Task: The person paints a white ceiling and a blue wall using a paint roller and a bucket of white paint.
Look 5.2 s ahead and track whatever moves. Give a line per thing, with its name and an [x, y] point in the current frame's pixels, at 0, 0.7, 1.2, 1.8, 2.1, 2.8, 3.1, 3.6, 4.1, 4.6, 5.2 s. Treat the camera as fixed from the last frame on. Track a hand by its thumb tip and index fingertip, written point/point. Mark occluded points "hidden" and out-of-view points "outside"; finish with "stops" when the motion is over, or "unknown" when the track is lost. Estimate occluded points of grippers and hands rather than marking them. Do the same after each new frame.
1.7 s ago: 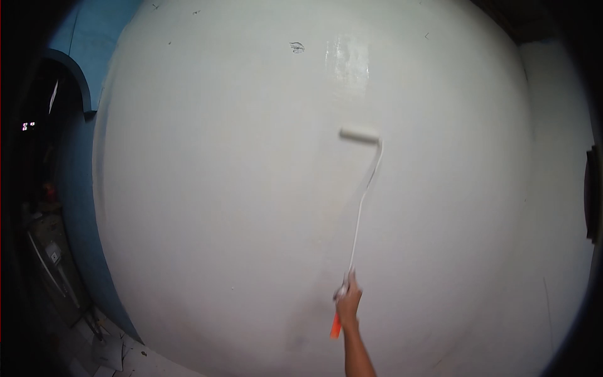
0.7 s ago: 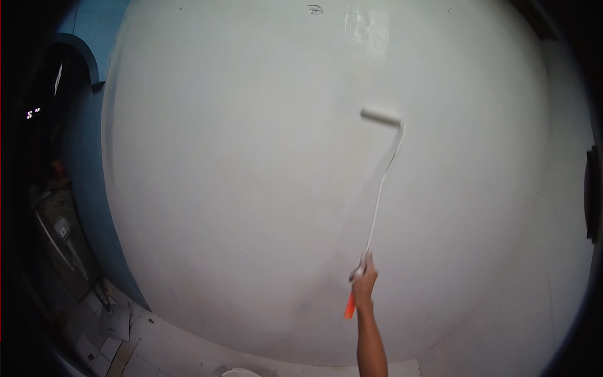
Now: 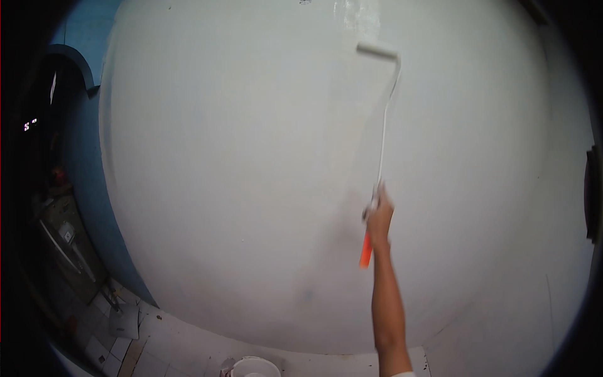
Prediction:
paint roller with orange handle: [383, 137] [372, 194] [363, 228] [377, 132] [353, 257] [368, 119] [368, 105] [343, 275] [365, 116] [366, 48] [338, 292]
small paint bucket: [255, 369] outside outside outside outside outside outside [255, 376] [251, 364] [234, 362] outside
left hand: outside/[223, 368] outside/[227, 368] outside/[234, 369] outside/[222, 376] outside/[225, 372] outside/[231, 371] outside/[225, 374] outside/[226, 365] outside/[224, 362] [219, 376]/[208, 362] outside/[221, 371]
right hand: [376, 204]/[378, 182] [363, 262]/[364, 243] [352, 295]/[353, 281] [371, 200]/[374, 177] [343, 317]/[345, 303] [363, 188]/[368, 165] [364, 168]/[366, 147] [334, 330]/[339, 317] [357, 190]/[363, 167] [362, 100]/[363, 87] [328, 345]/[333, 334]

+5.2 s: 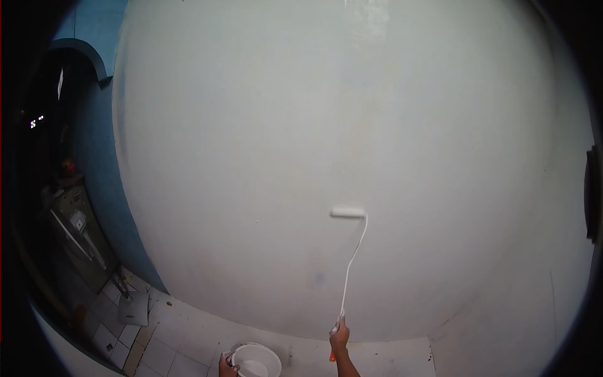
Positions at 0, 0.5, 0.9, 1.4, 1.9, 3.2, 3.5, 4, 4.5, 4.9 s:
paint roller with orange handle: [348, 271] [359, 194] [359, 175] [342, 301] [359, 207] outside outside outside outside outside
small paint bucket: [255, 362] [258, 363] [256, 365] [257, 368] [258, 369] [294, 359] [335, 362] [346, 366] [333, 368] [321, 372]
left hand: [238, 368]/[231, 351] [242, 368]/[234, 353] [239, 369]/[231, 354] [239, 370]/[232, 353] [242, 372]/[237, 357] [281, 361]/[275, 346] [323, 363]/[319, 349] [337, 362]/[335, 349] [329, 359]/[330, 348] [322, 358]/[320, 351]
right hand: [337, 324]/[342, 313] [347, 264]/[355, 244] [350, 241]/[357, 224] [333, 351]/[339, 339] [349, 270]/[355, 255] outside outside outside outside outside

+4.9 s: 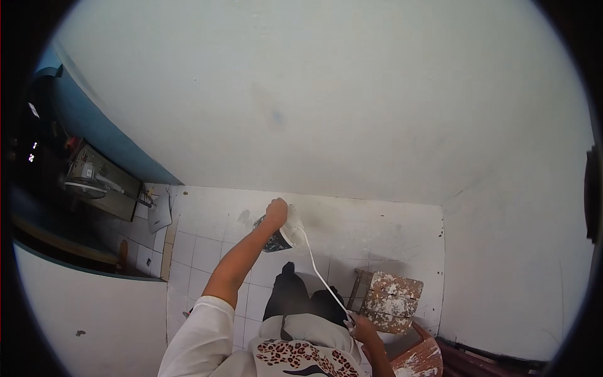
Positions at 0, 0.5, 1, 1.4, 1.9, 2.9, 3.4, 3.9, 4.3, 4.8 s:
paint roller with orange handle: [317, 273] [316, 268] [315, 268] [319, 267] [323, 270] [327, 273] [337, 271] [348, 272] [345, 267] [352, 269]
small paint bucket: [281, 230] [279, 227] [277, 221] [284, 231] [288, 233] [294, 237] [300, 235] [297, 231] stops
left hand: [281, 212]/[280, 203] [282, 213]/[278, 196] [284, 205]/[279, 189] [287, 211]/[285, 207] [287, 213]/[285, 206] [292, 217]/[292, 211] [287, 221]/[294, 211] [281, 219]/[288, 204] stops
right hand: [346, 325]/[348, 311] [357, 325]/[351, 314] [349, 325]/[344, 316] [348, 326]/[345, 315] [353, 331]/[349, 319] [355, 335]/[353, 324] [363, 337]/[363, 324] [376, 336]/[376, 325] [375, 334]/[376, 322] [380, 335]/[381, 323]

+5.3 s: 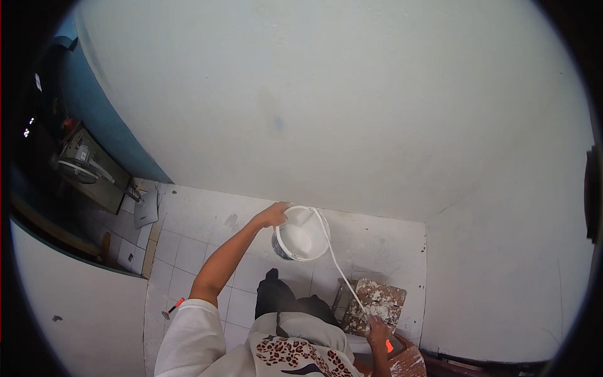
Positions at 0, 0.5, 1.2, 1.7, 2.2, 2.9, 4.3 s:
paint roller with orange handle: [336, 265] [343, 269] [350, 274] [349, 275] [345, 266] [354, 273] [349, 236]
small paint bucket: [301, 234] [300, 230] [299, 222] [300, 217] [305, 231] [309, 225] [329, 193]
left hand: [284, 219]/[294, 210] [282, 215]/[293, 206] [279, 209]/[291, 198] [280, 204]/[287, 193] [286, 215]/[299, 205] [289, 213]/[301, 202] [312, 191]/[312, 179]
right hand: [369, 328]/[369, 316] [373, 329]/[372, 322] [378, 335]/[378, 324] [373, 337]/[375, 326] [374, 329]/[374, 318] [378, 334]/[378, 327] [361, 294]/[361, 289]

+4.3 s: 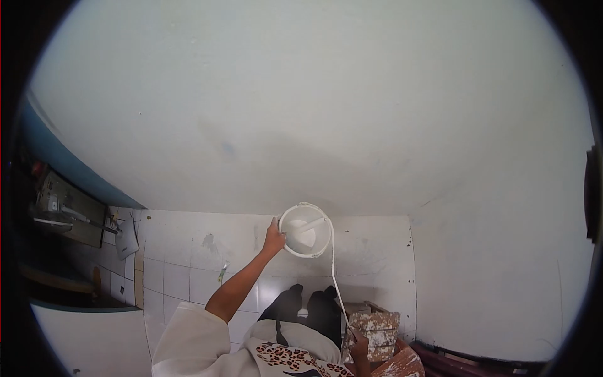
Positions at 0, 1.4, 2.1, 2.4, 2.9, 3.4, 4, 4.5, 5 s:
paint roller with orange handle: [333, 273] [355, 280] [355, 271] [368, 279] [381, 279] [386, 274] [382, 214] [374, 203] [363, 218]
small paint bucket: [304, 231] [320, 245] [325, 233] [326, 233] [332, 230] [327, 234] [326, 240] [318, 251] [315, 261]
left hand: [283, 231]/[281, 216] [294, 247]/[292, 231] [301, 235]/[299, 220] [301, 236]/[298, 220] [314, 242]/[309, 227] [314, 251]/[304, 236] [314, 255]/[302, 242] [304, 261]/[295, 249] [303, 270]/[295, 259]
right hand: [350, 336]/[350, 330] [386, 346]/[384, 337] [382, 337]/[382, 331] [387, 348]/[387, 344] [406, 337]/[408, 327] [407, 329]/[406, 324] [392, 269]/[390, 269] [377, 251]/[374, 252] [362, 261]/[360, 263]

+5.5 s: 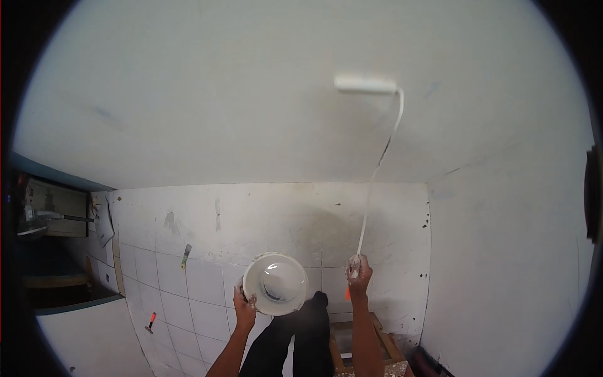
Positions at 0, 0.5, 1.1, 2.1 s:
paint roller with orange handle: [371, 181] [354, 203] [379, 150] [383, 128]
small paint bucket: [275, 284] [276, 286] hidden [281, 296]
right hand: [357, 259]/[352, 261] [346, 267]/[342, 271] [358, 235]/[355, 237] [366, 215]/[363, 225]

